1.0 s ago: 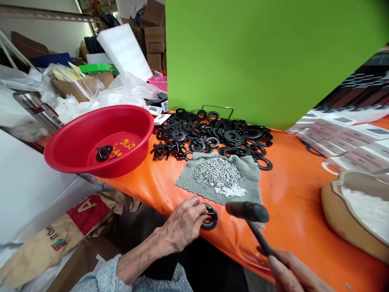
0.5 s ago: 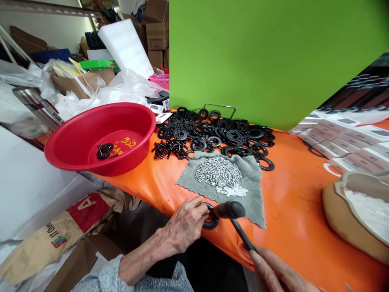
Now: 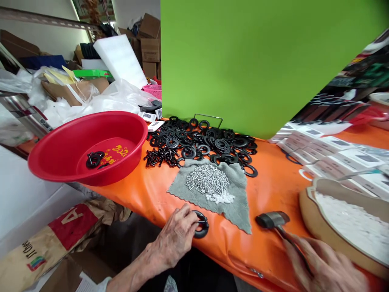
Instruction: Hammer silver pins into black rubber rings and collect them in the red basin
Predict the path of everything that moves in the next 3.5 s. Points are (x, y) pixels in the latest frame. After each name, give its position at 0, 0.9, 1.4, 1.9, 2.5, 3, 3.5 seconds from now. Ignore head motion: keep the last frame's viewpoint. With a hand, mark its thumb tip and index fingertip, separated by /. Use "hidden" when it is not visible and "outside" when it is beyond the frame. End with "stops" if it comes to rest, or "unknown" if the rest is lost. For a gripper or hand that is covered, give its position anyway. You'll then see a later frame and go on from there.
black rubber ring: (199, 225) (190, 214) (193, 215) (192, 230) (190, 254) (185, 258) outside
left hand: (194, 223)/(200, 230) (187, 211)/(189, 215) (188, 211)/(190, 215) (188, 231)/(193, 232) (184, 253)/(193, 255) (179, 258)/(188, 262) outside
right hand: (274, 237)/(267, 230) (218, 194)/(220, 200) (216, 204)/(215, 204) (192, 242)/(191, 216) (191, 270)/(192, 237) (185, 270)/(185, 240) outside/(185, 267)

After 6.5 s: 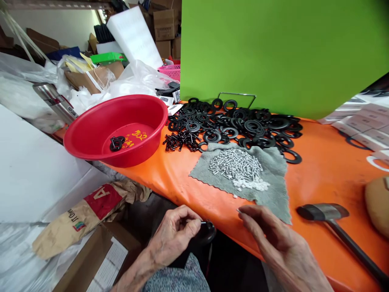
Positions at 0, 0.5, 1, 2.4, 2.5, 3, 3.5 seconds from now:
black rubber ring: (207, 233) (208, 233) (203, 230) (206, 237) (206, 237) (205, 247) (205, 250)
silver pin: hidden hidden hidden (221, 241) (222, 241) (214, 245) (213, 248)
left hand: (202, 221)/(200, 229) (202, 221)/(200, 231) (199, 217)/(198, 227) (203, 235)/(209, 236) (203, 234)/(208, 235) (201, 235)/(204, 242) (200, 242)/(206, 246)
right hand: (242, 216)/(239, 211) (248, 209)/(243, 208) (236, 199)/(234, 206) (224, 248)/(223, 250) (225, 248)/(224, 252) (218, 253)/(218, 256) (218, 255)/(214, 240)

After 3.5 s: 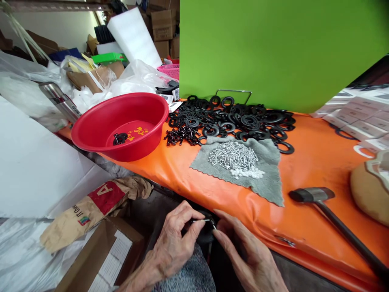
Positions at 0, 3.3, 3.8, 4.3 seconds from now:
black rubber mallet: (325, 212) hidden (321, 205) (321, 205)
black rubber ring: (207, 228) (216, 187) stops
left hand: (202, 221)/(207, 225) (218, 189)/(219, 192) (218, 192)/(227, 181) (210, 188)/(218, 188)

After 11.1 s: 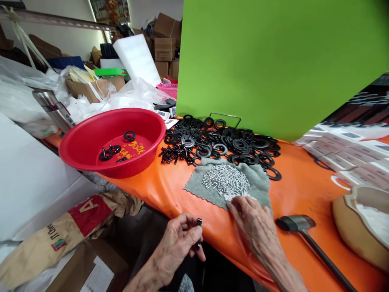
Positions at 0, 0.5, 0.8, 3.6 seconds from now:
short black peg: (199, 233) (204, 247) (212, 251) hidden
left hand: (207, 225)/(201, 232) (211, 239)/(213, 248) (219, 254)/(214, 253) (224, 233)/(222, 211)
right hand: (232, 204)/(232, 208) (243, 215)/(242, 218) (239, 250)/(237, 248) unknown

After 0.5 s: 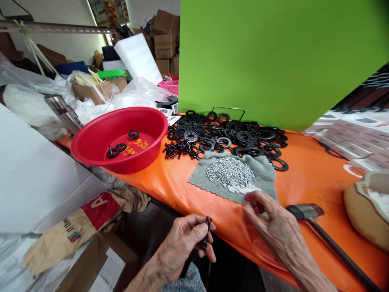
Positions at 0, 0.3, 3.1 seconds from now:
short black peg: (207, 232) (214, 236) hidden
left hand: (212, 223)/(216, 233) (220, 237)/(217, 238) (228, 222)/(225, 201)
right hand: (246, 204)/(245, 206) (241, 235)/(239, 234) unknown

